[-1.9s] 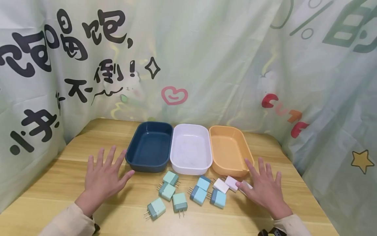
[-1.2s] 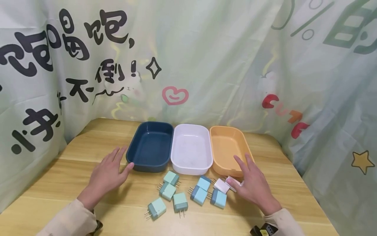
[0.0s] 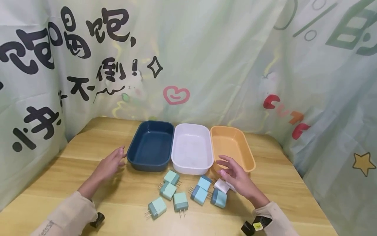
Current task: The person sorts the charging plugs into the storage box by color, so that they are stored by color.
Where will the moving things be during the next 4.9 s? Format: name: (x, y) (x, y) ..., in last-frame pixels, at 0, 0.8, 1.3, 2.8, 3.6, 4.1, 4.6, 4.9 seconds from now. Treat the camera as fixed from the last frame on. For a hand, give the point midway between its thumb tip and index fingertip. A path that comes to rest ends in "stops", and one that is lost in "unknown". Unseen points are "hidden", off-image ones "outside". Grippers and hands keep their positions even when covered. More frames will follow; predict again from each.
left hand: (125, 148) (126, 146) (131, 152) (132, 152) stops
right hand: (223, 165) (212, 164) (204, 166) (187, 181) (182, 199) (184, 204) (184, 202) (183, 197)

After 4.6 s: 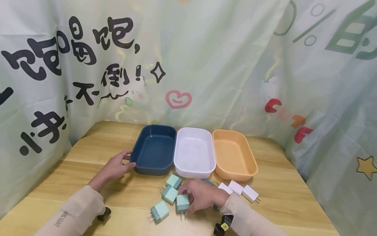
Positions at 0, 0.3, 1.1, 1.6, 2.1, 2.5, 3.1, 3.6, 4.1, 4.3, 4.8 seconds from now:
mint green charging plug: (183, 203) (182, 198) (179, 175) (178, 168) (176, 164) (173, 160) (167, 155) (164, 152) (162, 148) stops
right hand: (187, 206) (185, 201) (181, 178) (180, 170) (178, 165) (175, 161) (169, 155) (167, 152) (164, 149) stops

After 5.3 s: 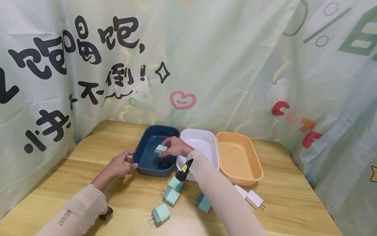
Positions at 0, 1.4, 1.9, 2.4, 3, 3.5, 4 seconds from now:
mint green charging plug: (160, 151) (150, 155) stops
right hand: (163, 151) (172, 153) (176, 169) (178, 188) (174, 193) (173, 198) (171, 198)

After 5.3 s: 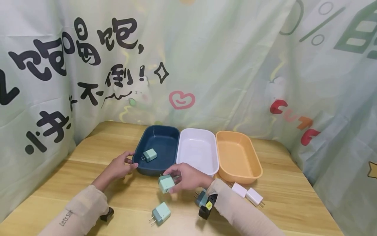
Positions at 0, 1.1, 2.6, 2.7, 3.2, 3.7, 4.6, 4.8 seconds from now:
mint green charging plug: (166, 183) (167, 164) (164, 147) (163, 147) (155, 163) stops
right hand: (169, 186) (170, 164) (168, 146) (168, 146) (169, 144) (172, 145) (173, 169) (172, 178)

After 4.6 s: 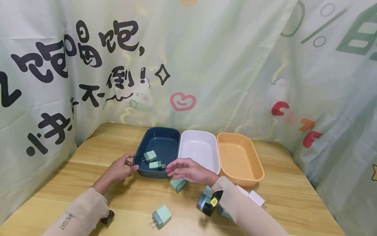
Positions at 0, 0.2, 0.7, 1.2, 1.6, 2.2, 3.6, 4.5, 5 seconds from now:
mint green charging plug: (161, 216) (161, 216) (161, 216) (161, 216) (162, 216) (161, 212) (159, 181) (160, 160) (161, 154)
right hand: (174, 171) (173, 180) (169, 197) (167, 211) (166, 217) (166, 215) (163, 183) (163, 160) (165, 153)

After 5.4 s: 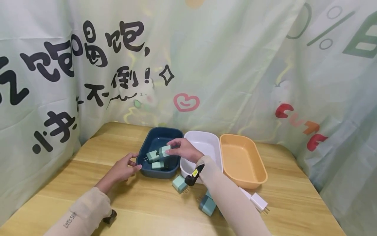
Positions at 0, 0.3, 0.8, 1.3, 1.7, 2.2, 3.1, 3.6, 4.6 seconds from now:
mint green charging plug: (165, 151) (166, 149) (166, 147) (167, 146) (169, 161) stops
right hand: (168, 149) (170, 147) (170, 145) (171, 145) (175, 144) (178, 145) (180, 158) (181, 171) (178, 189)

